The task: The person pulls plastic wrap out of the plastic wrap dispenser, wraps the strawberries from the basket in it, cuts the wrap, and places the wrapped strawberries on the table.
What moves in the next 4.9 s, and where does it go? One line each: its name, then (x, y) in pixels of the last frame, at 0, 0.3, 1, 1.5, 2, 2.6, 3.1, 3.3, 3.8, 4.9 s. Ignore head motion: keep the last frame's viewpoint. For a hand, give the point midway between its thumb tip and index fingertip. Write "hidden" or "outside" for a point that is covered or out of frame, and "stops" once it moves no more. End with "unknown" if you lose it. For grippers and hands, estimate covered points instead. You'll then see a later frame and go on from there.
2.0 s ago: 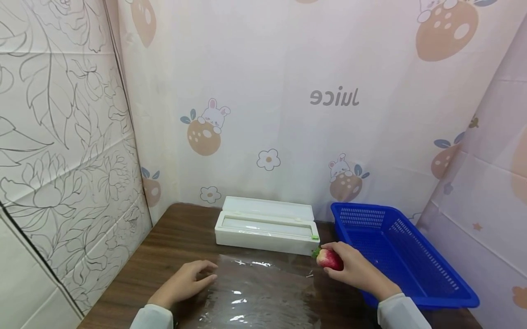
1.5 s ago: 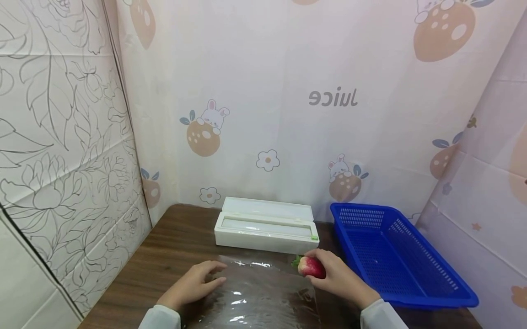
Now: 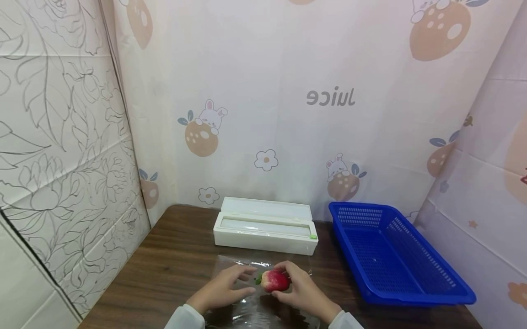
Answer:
red strawberry: (274, 281) (270, 283) (262, 292) (259, 299) (259, 302) stops
clear plastic wrap sheet: (259, 294) (259, 294) (259, 294) (259, 294) (259, 294) (259, 294) (259, 294) (259, 294) (266, 284) (267, 288)
left hand: (263, 282) (267, 285) (263, 291) (261, 300) (261, 303) (258, 302) (247, 294) (243, 305) (239, 328) (240, 324)
right hand: (281, 283) (278, 286) (271, 294) (268, 305) (269, 306) (271, 307) (288, 313) (290, 324) outside (292, 328)

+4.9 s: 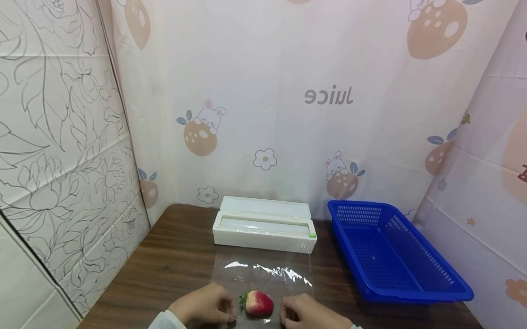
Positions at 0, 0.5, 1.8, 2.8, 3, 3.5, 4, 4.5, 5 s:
red strawberry: (259, 303) (259, 303) (259, 304) (257, 298) (255, 296) (258, 296) (256, 295) (257, 293) (258, 291)
clear plastic wrap sheet: (262, 283) (262, 281) (263, 279) (263, 275) (263, 274) (263, 273) stops
left hand: (239, 322) (244, 303) (265, 304) (265, 293) (265, 292) (264, 290) (260, 284) (261, 297) (262, 293)
right hand: (291, 326) (286, 306) (284, 308) (271, 309) (269, 307) (267, 302) (265, 297) (265, 295) (265, 292)

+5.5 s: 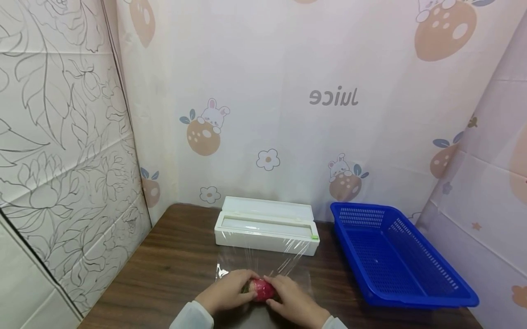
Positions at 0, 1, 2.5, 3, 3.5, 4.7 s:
red strawberry: (261, 290) (261, 282) (262, 275) (262, 271) (262, 266) (263, 260)
clear plastic wrap sheet: (264, 271) (264, 265) (263, 261) (264, 259) (263, 256) (263, 254)
left hand: (266, 289) (266, 280) (267, 277) (268, 272) (268, 264) (267, 259)
right hand: (273, 292) (268, 287) (269, 276) (271, 271) (271, 268) (275, 264)

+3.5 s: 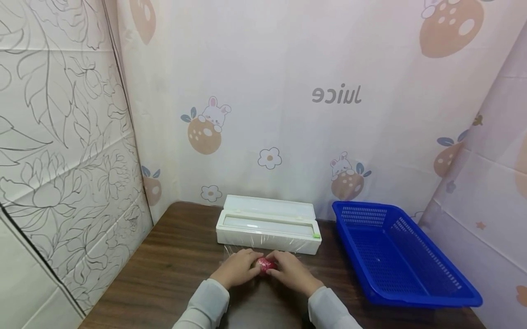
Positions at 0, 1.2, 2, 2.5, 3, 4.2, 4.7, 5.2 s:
left hand: (270, 263) (269, 257) (268, 254) (268, 252) (255, 238) (230, 221) stops
right hand: (273, 267) (277, 263) (278, 259) (278, 256) (278, 256) (284, 253) (305, 240) (321, 234)

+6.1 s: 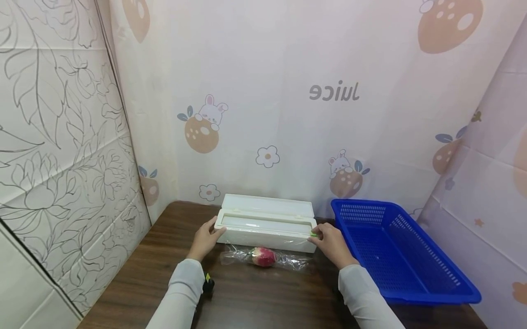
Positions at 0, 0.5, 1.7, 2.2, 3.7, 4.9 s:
green slide cutter: (314, 235) (312, 234) (305, 232) (304, 232) (300, 232) (293, 230)
right hand: (319, 238) (319, 238) (315, 236) (312, 236) (305, 237) (301, 235)

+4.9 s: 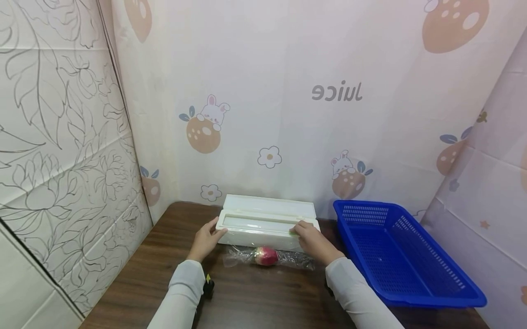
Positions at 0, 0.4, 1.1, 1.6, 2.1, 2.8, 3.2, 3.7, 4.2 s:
green slide cutter: (295, 231) (292, 232) (290, 231) (289, 232) (285, 231) (281, 230) (281, 229) (278, 229) (276, 230)
right hand: (303, 236) (298, 237) (296, 236) (295, 236) (293, 235) (287, 235) stops

